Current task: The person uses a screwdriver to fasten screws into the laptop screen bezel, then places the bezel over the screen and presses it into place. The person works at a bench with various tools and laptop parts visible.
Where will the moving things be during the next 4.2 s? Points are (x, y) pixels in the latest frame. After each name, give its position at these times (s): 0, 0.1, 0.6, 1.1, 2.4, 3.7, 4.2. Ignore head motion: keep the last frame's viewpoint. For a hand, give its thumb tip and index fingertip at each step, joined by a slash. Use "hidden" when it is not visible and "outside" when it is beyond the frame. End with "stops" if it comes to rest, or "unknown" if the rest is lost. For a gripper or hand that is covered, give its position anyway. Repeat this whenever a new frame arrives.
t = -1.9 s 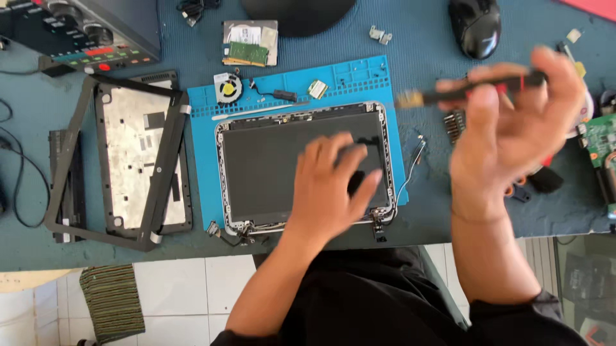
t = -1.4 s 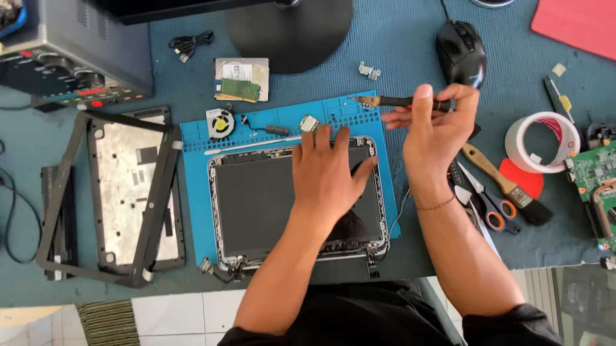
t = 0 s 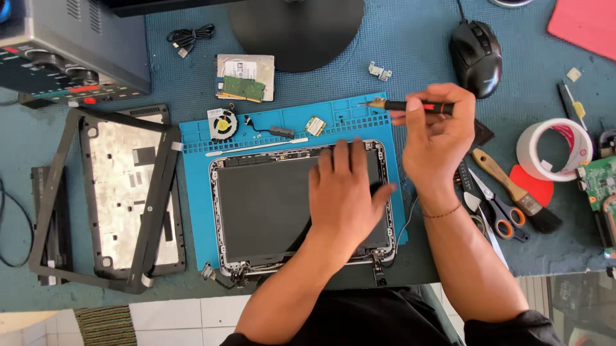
black and red screwdriver: (409, 106) (415, 113) (405, 205) (400, 236) (400, 230) (403, 242) (405, 241)
left hand: (393, 191)/(357, 143) (387, 178)/(347, 135) (363, 241)/(347, 215) (358, 261)/(353, 248) (338, 235)/(342, 226) (344, 257)/(354, 255) (344, 258)/(353, 257)
right hand: (420, 100)/(434, 89) (426, 103)/(443, 91) (420, 190)/(435, 174) (419, 233)/(434, 223) (413, 225)/(429, 218) (422, 233)/(432, 225) (428, 230)/(430, 233)

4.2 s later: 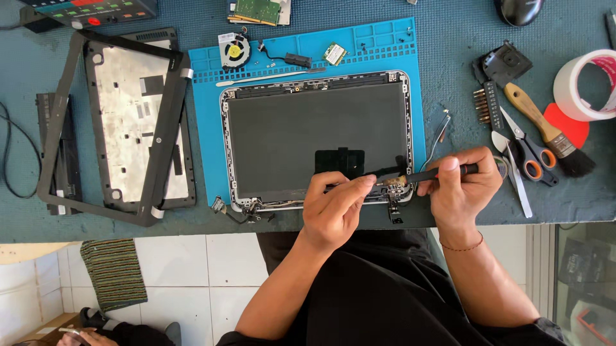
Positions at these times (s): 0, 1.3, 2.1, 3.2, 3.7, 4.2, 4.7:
black and red screwdriver: (427, 175) (404, 179) (297, 190) (270, 197) (278, 189) (267, 197) (260, 202)
left hand: (363, 186)/(374, 182) (260, 222)/(251, 211) (233, 232)/(225, 206) (264, 238)/(241, 243) (252, 231)/(257, 234) (229, 240)/(231, 236) (225, 236)/(234, 234)
right hand: (455, 160)/(455, 167) (426, 174)/(446, 166) (301, 191)/(321, 171) (265, 201)/(258, 165) (275, 182)/(267, 180) (261, 203)/(256, 200) (255, 210)/(249, 205)

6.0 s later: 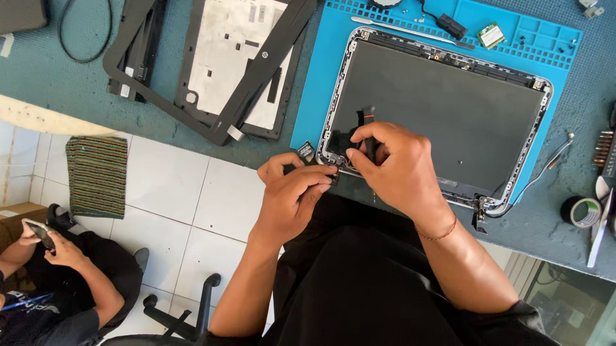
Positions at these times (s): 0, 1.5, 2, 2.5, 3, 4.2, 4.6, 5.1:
black and red screwdriver: (371, 149) (373, 142) (376, 142) (362, 150) hidden (340, 157) stops
left hand: (327, 182)/(330, 183) (350, 185)/(334, 164) (341, 171)/(333, 163) (344, 175)/(332, 166) (350, 178)/(330, 166) (347, 189)/(327, 161) (341, 185)/(328, 161) (338, 186)/(328, 160)
right hand: (354, 153)/(356, 142) (361, 141)/(358, 129) (362, 150)/(402, 111) (348, 154)/(369, 119) (338, 169)/(316, 162) (341, 161)/(336, 146) (342, 159)/(336, 141) (341, 157)/(335, 140)

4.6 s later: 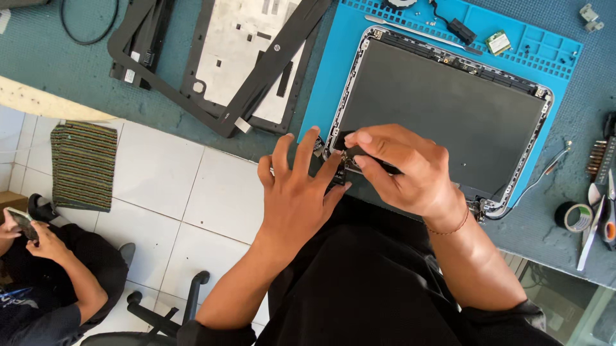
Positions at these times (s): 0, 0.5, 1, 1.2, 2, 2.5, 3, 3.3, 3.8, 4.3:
black and red screwdriver: (356, 151) (356, 151) (355, 151) (357, 151) (356, 150) (354, 155) (351, 156) (353, 158) (394, 141) (407, 145)
left hand: (348, 182)/(337, 157) (345, 183)/(336, 156) (346, 183)/(337, 153) (346, 184)/(337, 154) (347, 183)/(337, 153) (346, 183)/(337, 153) (344, 184)/(337, 154) (340, 183)/(336, 155) (325, 174)/(331, 170) (328, 173)/(334, 171)
right hand: (356, 155)/(354, 136) (355, 153)/(353, 135) (354, 153)/(346, 137) (354, 154)/(358, 135) (358, 150)/(353, 133) (356, 155)/(347, 143) (360, 156)/(345, 149) (358, 161)/(347, 154) (398, 147)/(432, 117) (413, 154)/(449, 124)

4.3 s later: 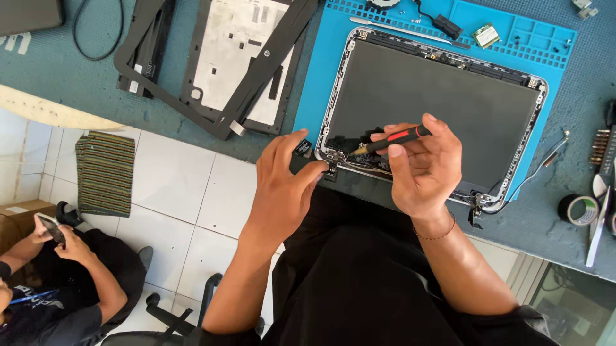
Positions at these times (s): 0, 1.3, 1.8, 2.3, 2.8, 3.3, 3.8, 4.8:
black and red screwdriver: (390, 140) (393, 140) (391, 141) (390, 141) (392, 141) (423, 149) (494, 160) (547, 160)
left hand: (318, 171)/(324, 169) (327, 171)/(331, 167) (328, 166)/(328, 169) (328, 171)/(324, 170) (322, 170)/(324, 170) (315, 175)/(331, 168) (316, 179)/(341, 162) (445, 196)/(449, 183)
right hand: (397, 148)/(428, 118) (394, 149)/(425, 119) (395, 148)/(422, 119) (393, 148)/(423, 120) (395, 150)/(427, 121) (426, 158)/(469, 131) (504, 166)/(557, 144) (557, 161)/(603, 151)

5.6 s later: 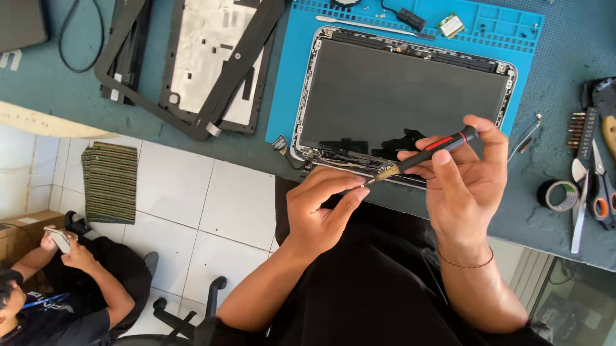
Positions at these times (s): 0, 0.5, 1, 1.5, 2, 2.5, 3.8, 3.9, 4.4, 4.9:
black and red screwdriver: (422, 157) (422, 161) (413, 162) (386, 166) (377, 164) (314, 142) (282, 146) (282, 147) (284, 145) (287, 147)
tiny screw: (363, 185) (359, 189) (351, 185) (329, 195) (316, 191) hidden hidden hidden hidden hidden
left hand: (364, 187)/(362, 183) (357, 190)/(352, 188) (349, 186)/(346, 186) (334, 198)/(323, 196) (329, 195)/(315, 179) (314, 184)/(289, 141) (319, 182)/(297, 144) (319, 182)/(297, 145) (318, 181)/(296, 146) (317, 176)/(297, 147)
right hand: (442, 152)/(466, 125) (437, 162)/(473, 132) (421, 163)/(460, 137) (403, 161)/(423, 134) (394, 159)/(423, 131) (323, 146)/(325, 117) (291, 152)/(274, 127) (292, 150)/(274, 129) (296, 151)/(277, 128) (292, 153)/(273, 136)

